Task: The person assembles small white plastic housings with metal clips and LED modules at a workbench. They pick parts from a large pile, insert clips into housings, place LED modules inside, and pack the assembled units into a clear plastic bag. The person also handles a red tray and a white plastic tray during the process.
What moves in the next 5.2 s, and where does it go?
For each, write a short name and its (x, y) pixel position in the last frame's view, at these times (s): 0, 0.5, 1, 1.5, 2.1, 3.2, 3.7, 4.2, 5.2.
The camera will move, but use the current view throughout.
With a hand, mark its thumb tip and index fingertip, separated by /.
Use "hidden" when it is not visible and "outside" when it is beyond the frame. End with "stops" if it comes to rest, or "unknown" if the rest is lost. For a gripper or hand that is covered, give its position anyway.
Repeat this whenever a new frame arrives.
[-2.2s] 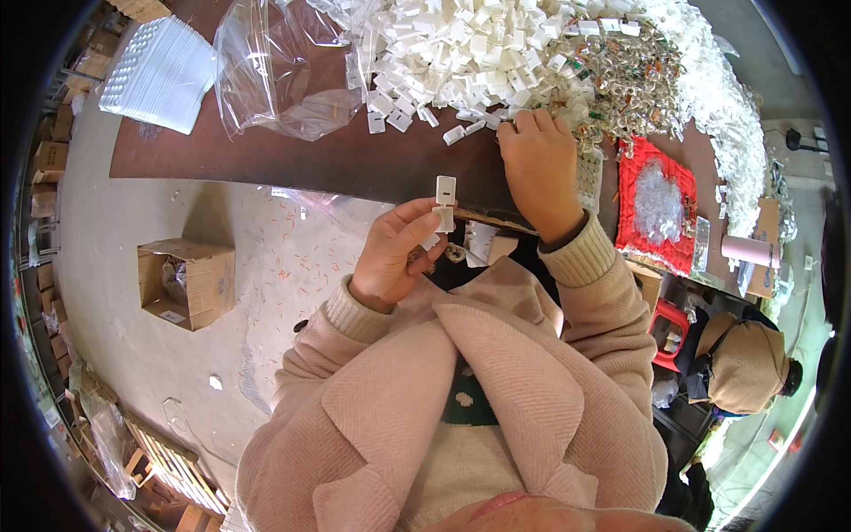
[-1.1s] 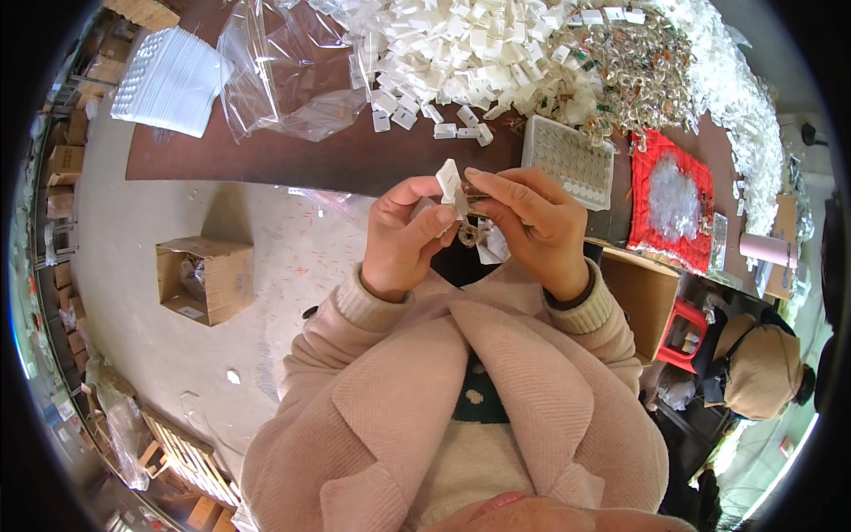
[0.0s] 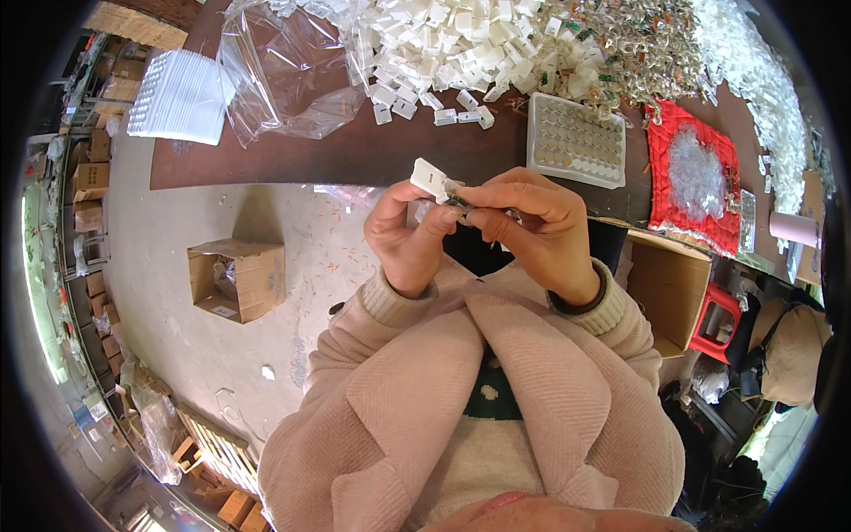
white hinged plastic housing: (437, 184) (440, 180) (461, 176) (489, 181) (505, 174) (504, 178) (490, 172) (492, 199) (479, 202)
LED module with clear clips: (463, 210) (470, 210) (474, 210) (503, 233) (517, 228) (515, 234) (499, 238) (501, 250) (499, 252)
left hand: (451, 211)/(431, 185) (452, 209)/(430, 186) (459, 206)/(454, 185) (482, 198)/(484, 185) (494, 195)/(497, 173) (487, 191)/(493, 179) (478, 186)/(483, 177) (472, 194)/(491, 183) (477, 197)/(492, 190)
right hand: (477, 217)/(468, 196) (484, 202)/(490, 184) (486, 222)/(479, 189) (566, 166)/(566, 152) (535, 202)/(529, 178) (524, 189)/(521, 177) (508, 208)/(506, 183) (503, 213)/(501, 192) (519, 230)/(507, 205)

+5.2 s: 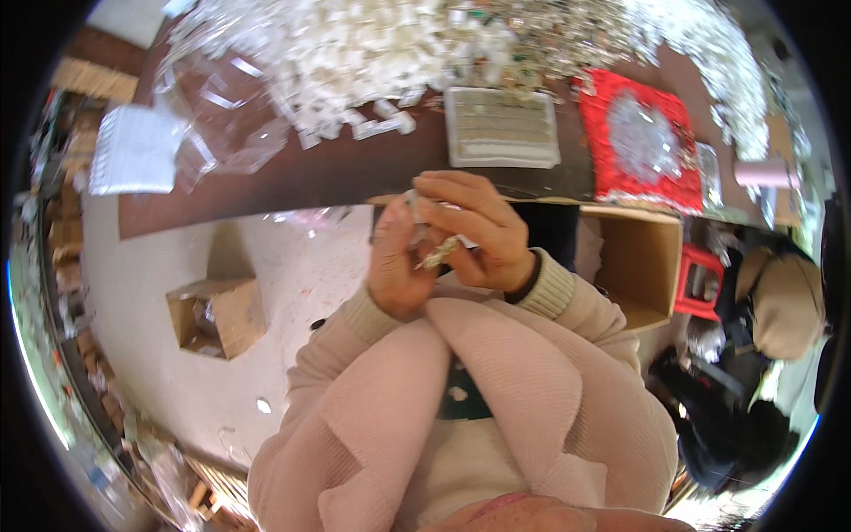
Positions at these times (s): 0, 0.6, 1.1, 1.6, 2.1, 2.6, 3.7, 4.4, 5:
white hinged plastic housing: (414, 206) (439, 216) (463, 217) (472, 214) (465, 227) hidden (231, 142) stops
LED module with clear clips: (440, 251) (450, 257) (471, 261) (475, 261) (462, 262) hidden (222, 115) stops
white hinged plastic housing: hidden hidden hidden hidden hidden hidden (395, 170) (395, 167) (404, 186)
LED module with clear clips: hidden hidden hidden hidden hidden hidden hidden (478, 71) (429, 196)
left hand: (404, 201)/(421, 191) (438, 213)/(449, 197) (463, 217)/(471, 196) (465, 219)/(468, 203) (454, 226)/(457, 207) (263, 69)/(251, 50) (389, 185)/(394, 163) (394, 183)/(397, 162) (418, 211)/(402, 183)
right hand: (447, 226)/(424, 204) (619, 176)/(622, 163) (594, 184)/(593, 168) (492, 234)/(480, 206) (479, 223)/(476, 215) (463, 225)/(465, 210) (448, 106)/(447, 102) (485, 73)/(479, 66) (445, 196)/(439, 181)

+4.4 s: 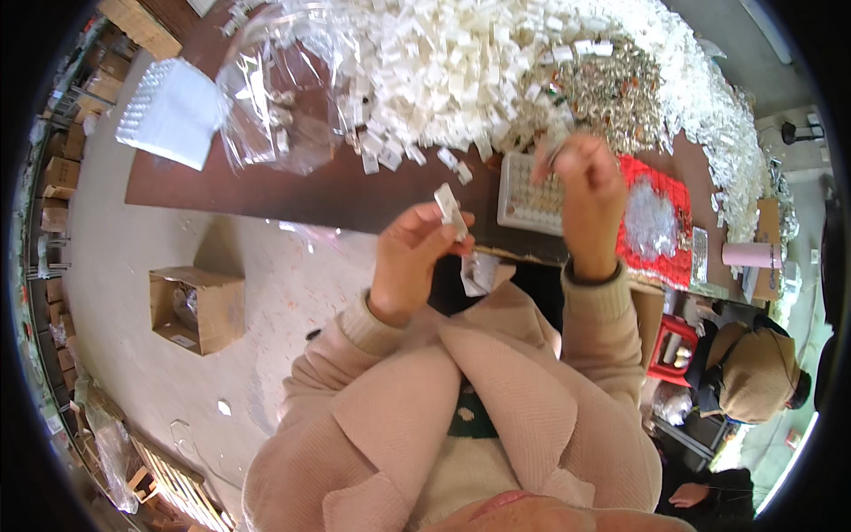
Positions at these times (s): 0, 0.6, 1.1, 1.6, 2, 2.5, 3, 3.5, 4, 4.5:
white hinged plastic housing: (451, 213) (465, 234) (459, 225) (452, 217) (454, 213) (456, 214) (455, 217) stops
LED module with clear clips: (552, 150) (490, 249) (475, 243) (459, 237) (460, 229) (462, 230) (468, 239) (475, 250) (478, 250) (462, 247)
left hand: (448, 227)/(452, 208) (471, 258)/(467, 231) (465, 255)/(453, 237) (457, 249)/(444, 234) (459, 243)/(452, 224) (455, 242)/(457, 217) (460, 245)/(457, 216) (460, 256)/(440, 235) (455, 253)/(437, 233) (455, 252)/(443, 232)
right hand: (558, 154)/(553, 146) (502, 251)/(504, 238) (486, 264)/(484, 239) (474, 264)/(472, 236) (482, 256)/(476, 231) (477, 256)/(473, 233) (482, 259)/(479, 233) (478, 262)/(483, 229) (485, 257)/(495, 226) (483, 261)/(479, 242)

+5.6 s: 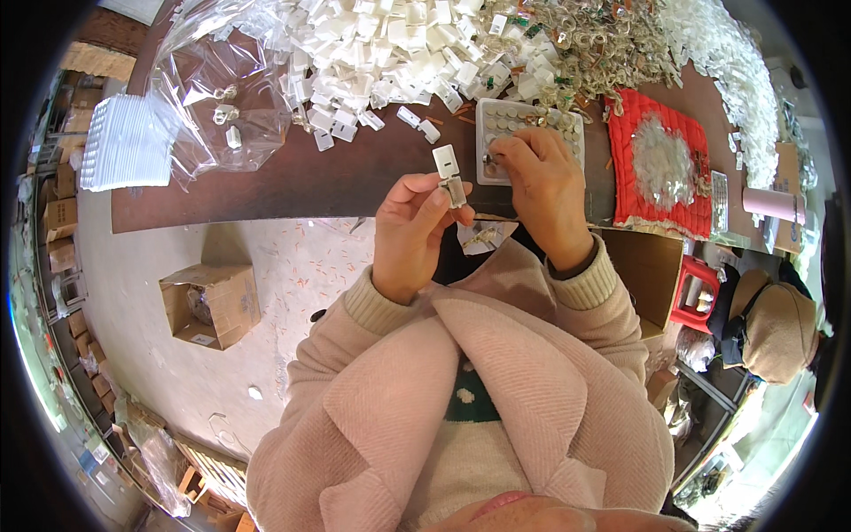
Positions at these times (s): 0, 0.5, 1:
right hand: (511, 159)/(498, 144) (498, 170)/(490, 156) (481, 208)/(469, 186)

